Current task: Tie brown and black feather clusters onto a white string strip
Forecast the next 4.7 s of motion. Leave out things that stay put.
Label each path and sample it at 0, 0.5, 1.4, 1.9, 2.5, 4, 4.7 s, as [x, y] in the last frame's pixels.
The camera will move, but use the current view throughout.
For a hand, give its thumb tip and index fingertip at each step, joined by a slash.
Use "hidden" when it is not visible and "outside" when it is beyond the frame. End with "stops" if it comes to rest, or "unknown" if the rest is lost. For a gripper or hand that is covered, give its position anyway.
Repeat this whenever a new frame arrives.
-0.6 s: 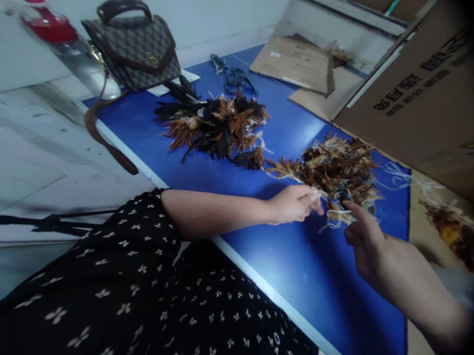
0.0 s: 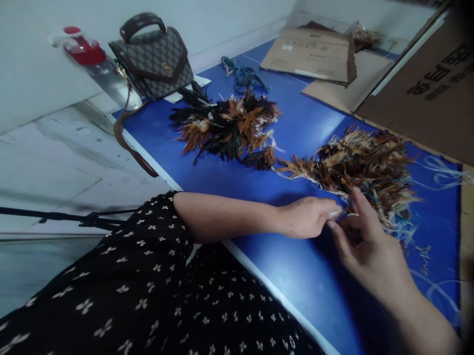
small tan feather cluster: [333, 214] [336, 218] [335, 232] [333, 225] [332, 237] [339, 218] [338, 221]
left hand: [333, 218]/[328, 222] [347, 218]/[337, 229] [346, 241]/[334, 244] [352, 233]/[334, 237] [333, 244]/[323, 246] [342, 221]/[335, 227] [335, 226]/[329, 232]
right hand: [331, 226]/[352, 190] [345, 229]/[344, 217] [342, 229]/[337, 227] [336, 232]/[333, 216] [342, 242]/[342, 242] [337, 230]/[333, 233] [333, 230]/[329, 234]

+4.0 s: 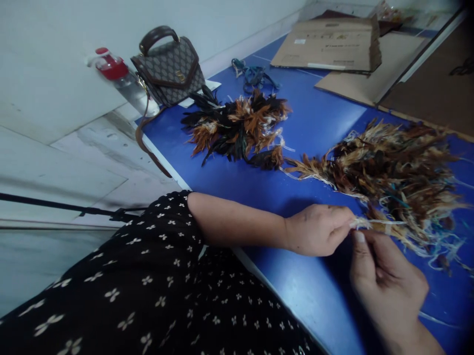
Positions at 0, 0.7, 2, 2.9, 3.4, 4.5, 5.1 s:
small tan feather cluster: [355, 224] [354, 228] [359, 228] [350, 215] [353, 224] [355, 227] [336, 232]
left hand: [359, 228]/[351, 235] [351, 233]/[344, 240] [359, 238]/[352, 241] [365, 213]/[361, 222] [361, 227]/[362, 228] [360, 253]/[344, 235] [372, 221]/[349, 227]
right hand: [353, 238]/[348, 241] [348, 238]/[344, 241] [360, 242]/[355, 240] [351, 244]/[346, 239] [351, 240]/[350, 234] [371, 228]/[376, 228] [358, 233]/[357, 227]

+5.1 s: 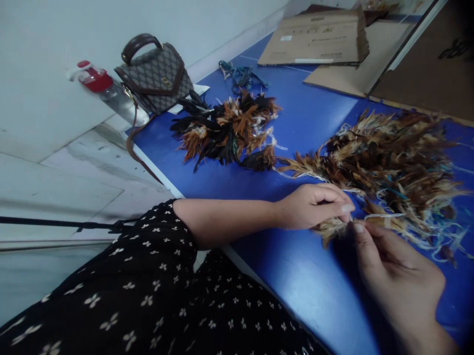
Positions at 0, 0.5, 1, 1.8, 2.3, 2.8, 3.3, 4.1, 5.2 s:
small tan feather cluster: [333, 230] [319, 241] [321, 236] [342, 234] [342, 229] [347, 225] [359, 245] [341, 234] [347, 250]
left hand: [367, 218]/[345, 224] [359, 197]/[335, 216] [341, 181]/[340, 186] [355, 236]/[371, 222] [343, 225]/[350, 236] [351, 224]/[340, 234] [354, 249]/[343, 257] [335, 233]/[330, 238] [339, 247]/[336, 249]
right hand: [355, 229]/[355, 223] [336, 235]/[333, 229] [347, 237]/[345, 229] [353, 241]/[349, 227] [356, 235]/[355, 224] [356, 233]/[352, 223] [358, 243]/[354, 248] [347, 248]/[340, 245] [358, 248]/[352, 248]

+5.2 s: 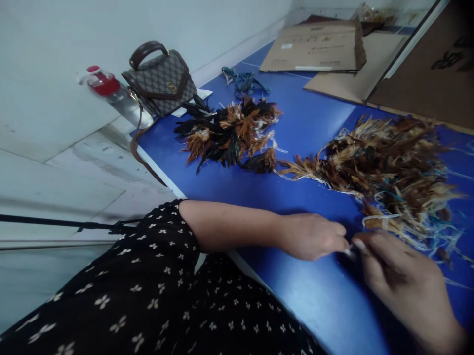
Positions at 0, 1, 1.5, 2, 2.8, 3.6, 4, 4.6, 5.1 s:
small tan feather cluster: [347, 250] [354, 251] [359, 257] [368, 267] [337, 296] [346, 293] [340, 288] [336, 272] [347, 272]
long white string strip: hidden outside outside outside outside [461, 278] [459, 279] [457, 286] [451, 276]
left hand: [338, 248]/[335, 250] [354, 200]/[347, 206] [367, 240]/[363, 236] [361, 237]/[362, 240] [379, 290]/[359, 282] [364, 285]/[356, 266] [365, 283]/[355, 265] [368, 262]/[365, 265] [365, 262]/[353, 258]
right hand: [357, 248]/[351, 249] [365, 235]/[366, 227] [361, 240]/[360, 233] [353, 245]/[346, 242] [378, 254]/[369, 256] [374, 283]/[362, 271] [362, 271]/[359, 260] [365, 268]/[360, 260] [374, 266]/[373, 264]

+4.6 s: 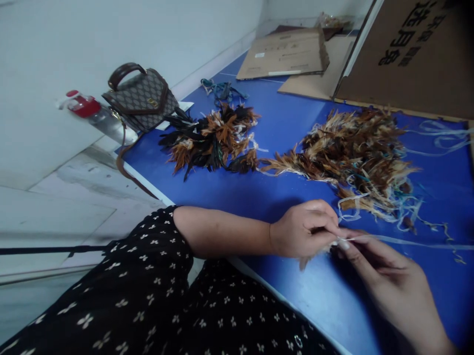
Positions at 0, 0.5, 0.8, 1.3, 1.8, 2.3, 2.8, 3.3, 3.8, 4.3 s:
small tan feather cluster: [318, 252] [326, 250] [326, 263] [316, 261] [314, 271] [323, 262] [326, 268] [323, 258] [323, 260] [333, 266]
long white string strip: [407, 243] [403, 235] [401, 242] [402, 241] [410, 254] [410, 250] [417, 258] [413, 244] [410, 239] [419, 244]
left hand: [344, 238]/[342, 242] [340, 239]/[330, 237] [349, 249]/[337, 239] [331, 241]/[326, 241] [326, 247]/[327, 251] [335, 254]/[327, 237] [330, 251]/[329, 253] [335, 248]/[341, 253] [337, 250]/[340, 254] [331, 246]/[339, 255]
right hand: [339, 243]/[338, 238] [350, 241]/[349, 240] [343, 247]/[344, 246] [346, 246]/[354, 259] [335, 255]/[333, 253] [354, 257]/[353, 256] [349, 256]/[343, 240] [340, 248]/[347, 237] [347, 254]/[348, 247] [357, 245]/[361, 243]

